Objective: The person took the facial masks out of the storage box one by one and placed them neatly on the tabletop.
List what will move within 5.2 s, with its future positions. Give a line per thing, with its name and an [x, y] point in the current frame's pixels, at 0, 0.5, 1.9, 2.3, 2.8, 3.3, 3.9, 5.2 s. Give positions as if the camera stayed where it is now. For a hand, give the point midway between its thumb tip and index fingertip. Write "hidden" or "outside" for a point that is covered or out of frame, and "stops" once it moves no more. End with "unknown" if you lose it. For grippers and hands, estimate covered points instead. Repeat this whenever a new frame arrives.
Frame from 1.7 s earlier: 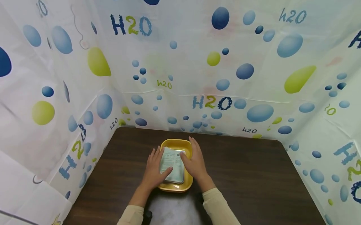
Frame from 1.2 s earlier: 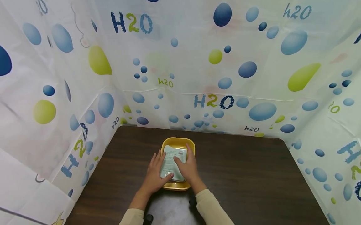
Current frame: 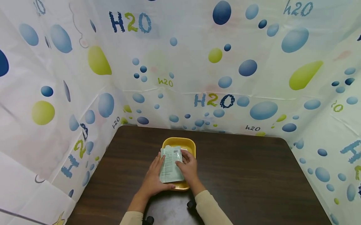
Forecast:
mint green facial mask packet: [171, 164] [171, 164] [186, 147] [205, 135] [208, 138] [211, 142] [209, 152] [207, 156]
right hand: [174, 155] [172, 156] [188, 145] [208, 134] [212, 137] [214, 142] [212, 150] [210, 154]

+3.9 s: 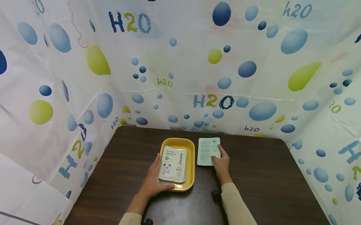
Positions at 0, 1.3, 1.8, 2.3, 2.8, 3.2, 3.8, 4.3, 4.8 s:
right hand: [211, 151] [209, 155] [209, 154] [213, 151] [215, 144] [216, 140] [209, 134] [192, 139] [184, 145]

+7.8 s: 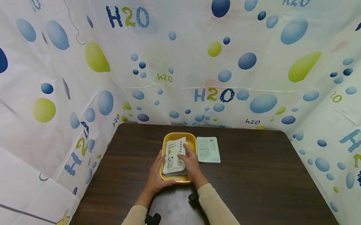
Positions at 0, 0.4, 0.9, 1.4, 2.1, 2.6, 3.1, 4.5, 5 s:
white panda facial mask packet: [175, 156] [176, 154] [177, 153] [179, 149] [183, 142] [187, 138] [193, 133] [216, 126] [223, 127]
right hand: [176, 148] [177, 147] [179, 147] [182, 147] [187, 140] [192, 135] [197, 131] [220, 125] [227, 125]

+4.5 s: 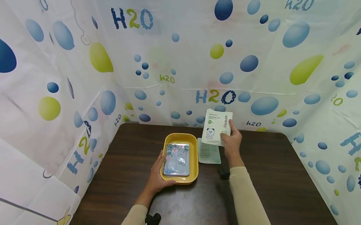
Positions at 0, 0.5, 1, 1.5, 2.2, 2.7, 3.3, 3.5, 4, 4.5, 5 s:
white panda facial mask packet: [217, 128] [225, 128] [234, 131] [235, 138] [235, 150] [236, 151] [235, 151] [234, 150] [232, 152] stops
right hand: [221, 126] [229, 127] [237, 129] [238, 136] [236, 148] [235, 151] [229, 151] [229, 151] [230, 151] [238, 149] [244, 146]

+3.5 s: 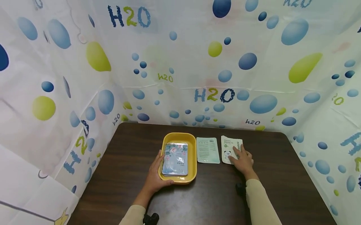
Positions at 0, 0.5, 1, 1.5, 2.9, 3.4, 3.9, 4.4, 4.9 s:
right hand: [228, 151] [229, 151] [237, 148] [243, 146] [237, 134] [228, 131] [221, 126] [210, 124] [201, 125]

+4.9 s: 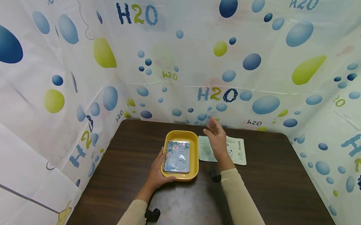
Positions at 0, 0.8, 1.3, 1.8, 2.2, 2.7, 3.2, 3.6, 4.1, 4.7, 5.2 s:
right hand: [204, 123] [193, 129] [187, 136] [183, 139] [179, 142] [180, 142] [179, 142] [180, 142] [177, 143] stops

